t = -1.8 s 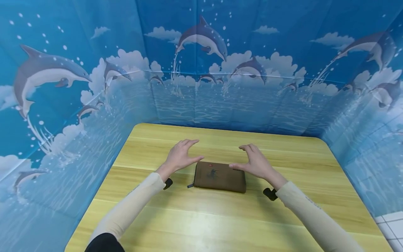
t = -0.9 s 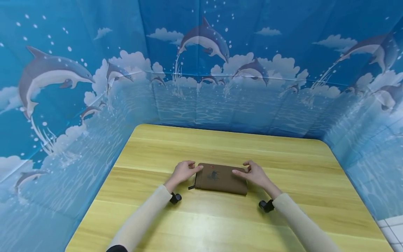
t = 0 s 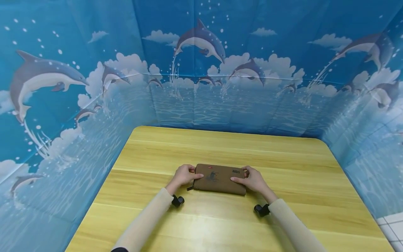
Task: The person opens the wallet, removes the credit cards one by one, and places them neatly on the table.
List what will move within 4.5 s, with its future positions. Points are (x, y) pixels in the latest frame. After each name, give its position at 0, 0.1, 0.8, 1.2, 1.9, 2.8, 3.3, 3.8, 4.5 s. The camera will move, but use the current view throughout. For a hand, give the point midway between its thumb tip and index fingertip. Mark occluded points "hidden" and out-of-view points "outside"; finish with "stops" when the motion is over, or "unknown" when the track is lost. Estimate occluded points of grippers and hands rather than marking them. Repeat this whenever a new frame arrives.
left hand: (206, 172) (206, 173) (205, 172) (204, 171) (204, 167) (204, 168) (203, 174) (202, 183) (199, 185)

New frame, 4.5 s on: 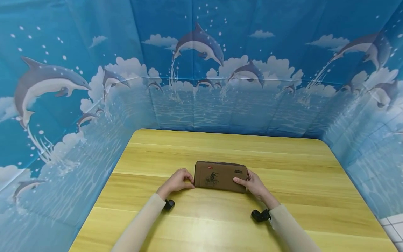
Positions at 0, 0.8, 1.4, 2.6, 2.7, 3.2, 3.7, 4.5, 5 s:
left hand: (200, 187) (199, 185) (199, 184) (198, 181) (197, 181) (194, 185) (194, 184) (194, 182) (195, 179)

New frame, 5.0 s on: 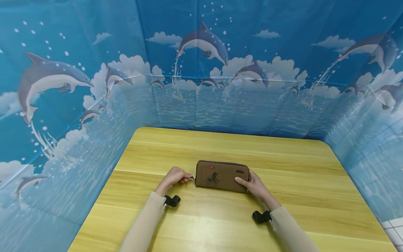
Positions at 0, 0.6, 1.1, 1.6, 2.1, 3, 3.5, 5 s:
left hand: (197, 178) (197, 175) (198, 170) (199, 163) (202, 160) (203, 160) (204, 160) (216, 159)

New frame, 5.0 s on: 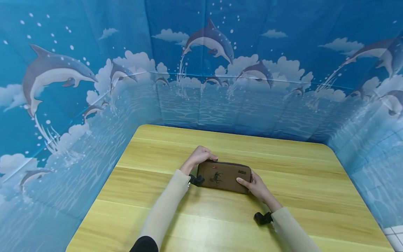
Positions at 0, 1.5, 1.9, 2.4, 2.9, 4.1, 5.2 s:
left hand: (219, 159) (240, 161) (238, 160) (231, 158) (228, 159) (211, 164) (215, 175)

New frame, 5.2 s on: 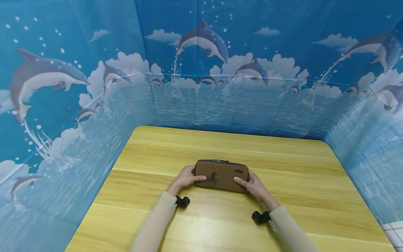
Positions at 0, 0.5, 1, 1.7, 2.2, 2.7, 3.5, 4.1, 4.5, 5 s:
right hand: (241, 174) (242, 175) (240, 164) (230, 162) (231, 160) (234, 161) (237, 158) (239, 159) (244, 160) (250, 160)

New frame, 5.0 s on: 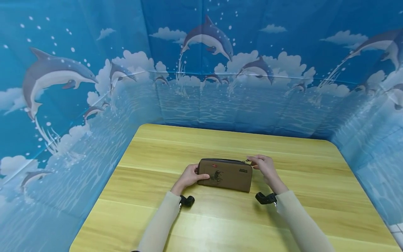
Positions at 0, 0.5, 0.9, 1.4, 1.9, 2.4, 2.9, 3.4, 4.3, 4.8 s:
right hand: (254, 159) (260, 161) (260, 163) (260, 168) (260, 170) (261, 176) (261, 181) (262, 185) (261, 189) (260, 189)

